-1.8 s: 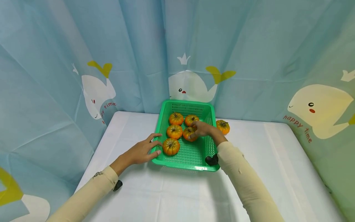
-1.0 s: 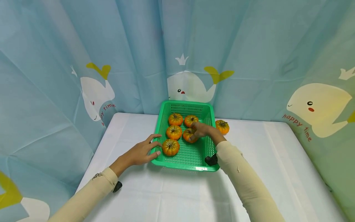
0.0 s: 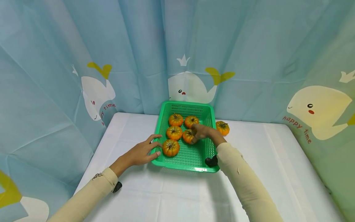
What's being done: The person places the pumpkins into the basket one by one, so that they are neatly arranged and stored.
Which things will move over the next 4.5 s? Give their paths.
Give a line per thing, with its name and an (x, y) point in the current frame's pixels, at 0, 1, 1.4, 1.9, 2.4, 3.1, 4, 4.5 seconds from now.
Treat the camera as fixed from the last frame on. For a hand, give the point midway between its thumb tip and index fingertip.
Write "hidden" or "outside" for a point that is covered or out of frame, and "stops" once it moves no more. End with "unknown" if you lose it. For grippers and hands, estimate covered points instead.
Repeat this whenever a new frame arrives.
right hand: (197, 135) (199, 135) (198, 135) (198, 136) (198, 132) (203, 121) (228, 119) (233, 126)

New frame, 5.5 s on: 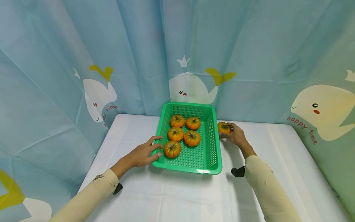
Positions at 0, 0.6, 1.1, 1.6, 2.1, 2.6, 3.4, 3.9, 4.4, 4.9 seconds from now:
small orange pumpkin: (224, 129) (224, 129) (224, 129) (224, 130) (228, 131) (231, 129) (230, 126) (230, 123) (229, 121) (225, 121)
right hand: (231, 128) (231, 128) (231, 129) (232, 129) (235, 130) (239, 129) (239, 124) (238, 122) (237, 120) (233, 119)

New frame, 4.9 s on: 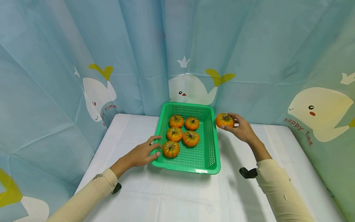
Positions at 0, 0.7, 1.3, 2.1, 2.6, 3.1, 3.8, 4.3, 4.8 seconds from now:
small orange pumpkin: (225, 121) (221, 120) (216, 120) (211, 121) (207, 120) (202, 120) (198, 121) (195, 123) (192, 125)
right hand: (232, 120) (228, 119) (223, 120) (218, 120) (214, 119) (209, 119) (204, 119) (202, 122) (200, 124)

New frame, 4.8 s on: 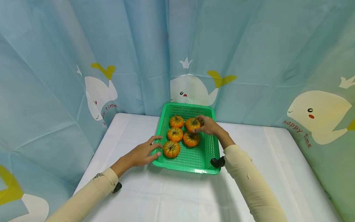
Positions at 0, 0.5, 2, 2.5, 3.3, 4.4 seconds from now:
small orange pumpkin: (191, 139) (191, 141) (191, 147) (191, 151) stops
small orange pumpkin: (193, 125) (193, 127) (192, 131) (191, 135) stops
right hand: (201, 124) (200, 127) (199, 130) (198, 133) stops

